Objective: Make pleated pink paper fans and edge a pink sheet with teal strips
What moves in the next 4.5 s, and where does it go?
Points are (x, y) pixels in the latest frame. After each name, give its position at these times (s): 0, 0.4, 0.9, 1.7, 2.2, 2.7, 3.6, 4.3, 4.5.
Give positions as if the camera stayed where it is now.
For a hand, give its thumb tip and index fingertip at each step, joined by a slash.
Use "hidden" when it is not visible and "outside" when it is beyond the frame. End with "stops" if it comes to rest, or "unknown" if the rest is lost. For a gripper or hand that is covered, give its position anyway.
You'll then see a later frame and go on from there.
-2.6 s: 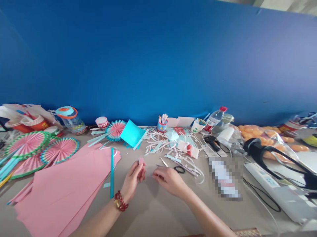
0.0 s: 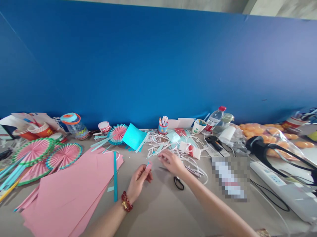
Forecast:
folded pink pleated paper with teal edge: (148, 168) (149, 167) (140, 162) (138, 163) (139, 163) (141, 165) (147, 169) (148, 172) (150, 173)
thin white tape roll: hidden hidden (157, 136) (155, 171) (155, 171) (152, 170) (153, 164) hidden hidden
left hand: (149, 168)/(150, 173) (149, 167)/(150, 174) (143, 163)/(144, 165) (145, 168)/(142, 173) (146, 167)/(144, 169) (147, 169)/(144, 171) (139, 171)/(149, 158) (143, 175)/(150, 167) (144, 176)/(151, 169)
right hand: (161, 158)/(159, 158) (149, 137)/(150, 134) (161, 137)/(160, 139) (166, 168)/(166, 176) (164, 169)/(161, 178) (160, 170)/(157, 172) (156, 170)/(158, 176) (162, 151)/(159, 143) (194, 136)/(192, 137)

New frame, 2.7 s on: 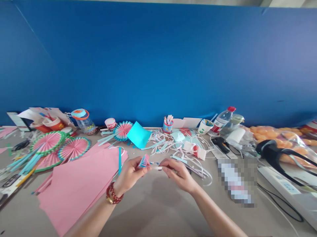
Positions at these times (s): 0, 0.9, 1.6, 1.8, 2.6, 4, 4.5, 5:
folded pink pleated paper with teal edge: (145, 161) (151, 165) (152, 168) (153, 169) (154, 171) (146, 161) (139, 160) (141, 164)
white tape roll with red core: hidden hidden hidden hidden hidden (154, 173) (151, 163) (157, 163)
left hand: (150, 166)/(148, 168) (143, 167)/(153, 155) (146, 171)/(153, 163) (147, 172)/(155, 166) (146, 173)/(155, 168) (147, 165)/(146, 172) (142, 165)/(145, 168) (141, 166)/(143, 165)
right hand: (164, 168)/(160, 169) (160, 167)/(161, 173) (166, 149)/(163, 141) (199, 136)/(197, 137) (216, 133)/(217, 133) (161, 164)/(161, 171) (153, 169)/(154, 168) (152, 173)/(155, 176)

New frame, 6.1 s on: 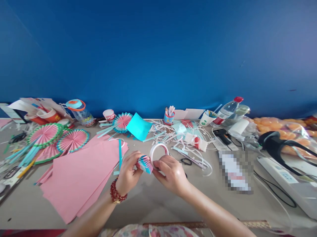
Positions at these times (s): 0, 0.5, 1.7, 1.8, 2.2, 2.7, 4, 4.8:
folded pink pleated paper with teal edge: (145, 163) (145, 164) (135, 154) (136, 156) (145, 157) (151, 158) (148, 160) (148, 162)
white tape roll with red core: (159, 155) (159, 154) (154, 166) (154, 163) (159, 157) (162, 154) (156, 170) (157, 174)
left hand: (144, 162)/(147, 162) (144, 161)/(147, 161) (134, 153)/(142, 152) (135, 154)/(143, 152) (147, 158)/(147, 159) (144, 157)/(148, 155) (143, 161)/(148, 152) (145, 160)/(148, 153)
right hand: (153, 168)/(154, 169) (153, 168)/(154, 169) (156, 165)/(156, 166) (157, 163)/(158, 163) (157, 163)/(161, 156) (161, 158)/(165, 154) (152, 163)/(157, 168) (152, 161)/(157, 166)

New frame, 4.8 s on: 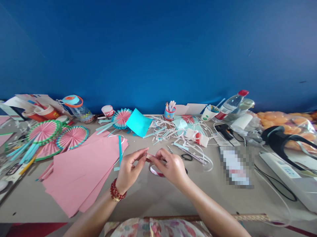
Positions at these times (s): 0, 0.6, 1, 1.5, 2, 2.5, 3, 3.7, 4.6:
folded pink pleated paper with teal edge: (148, 158) (148, 158) (149, 158) (146, 153) (146, 154) (145, 154) (147, 155) (154, 157) (145, 148)
white tape roll with red core: (158, 170) (158, 170) (157, 171) (165, 163) (165, 164) (164, 163) (161, 162) (164, 163) (165, 154)
left hand: (145, 157)/(148, 150) (145, 157)/(149, 151) (146, 155)/(148, 151) (139, 150)/(141, 148) (138, 150)/(140, 148) (138, 149)/(141, 147) (139, 149)/(141, 148) (154, 157)/(156, 160) (142, 146)/(145, 147)
right hand: (151, 157)/(157, 162) (151, 156)/(157, 162) (152, 155)/(156, 160) (158, 159)/(159, 159) (157, 159)/(157, 161) (157, 159)/(156, 161) (158, 158)/(155, 160) (160, 160)/(156, 160) (169, 155)/(164, 151)

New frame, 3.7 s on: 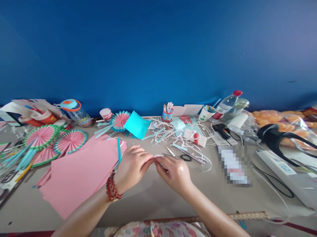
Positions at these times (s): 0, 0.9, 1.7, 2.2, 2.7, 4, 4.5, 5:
folded pink pleated paper with teal edge: (153, 159) (144, 150) (148, 166) (151, 165) (150, 160) (148, 156) (150, 161) (150, 161)
white tape roll with red core: (162, 165) (164, 156) (150, 186) (151, 181) (154, 169) (156, 179) (158, 184) (157, 176)
left hand: (153, 159)/(155, 162) (140, 148)/(143, 149) (149, 162)/(150, 161) (150, 167)/(156, 159) (147, 159)/(152, 156) (142, 154)/(148, 151) (146, 160)/(151, 158) (149, 161)/(154, 158)
right hand: (158, 162)/(155, 162) (168, 156)/(162, 153) (156, 174)/(151, 175) (156, 177)/(151, 177) (159, 169)/(152, 166) (161, 177)/(161, 180) (156, 167)/(157, 169) (153, 162)/(157, 164)

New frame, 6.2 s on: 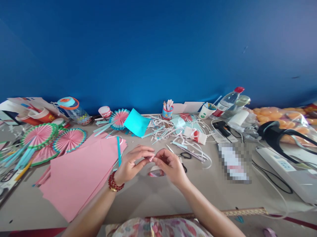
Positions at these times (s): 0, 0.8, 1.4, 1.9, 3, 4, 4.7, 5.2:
folded pink pleated paper with teal edge: (151, 158) (150, 152) (144, 151) stops
white tape roll with red core: (158, 171) (151, 173) (159, 164) (161, 163) (165, 162) (162, 165) (161, 162) (164, 158)
left hand: (149, 159)/(154, 156) (144, 152)/(147, 150) (138, 148)/(140, 146) (139, 150)/(141, 148) (145, 154)/(146, 151) (147, 154)/(145, 142) (150, 153)/(148, 140) (151, 154)/(151, 145)
right hand: (153, 158)/(156, 161) (153, 160)/(152, 152) (154, 161)/(155, 161) (153, 158)/(155, 157) (157, 157)/(159, 157) (158, 156)/(161, 161) (158, 155)/(158, 159) (157, 155)/(158, 158)

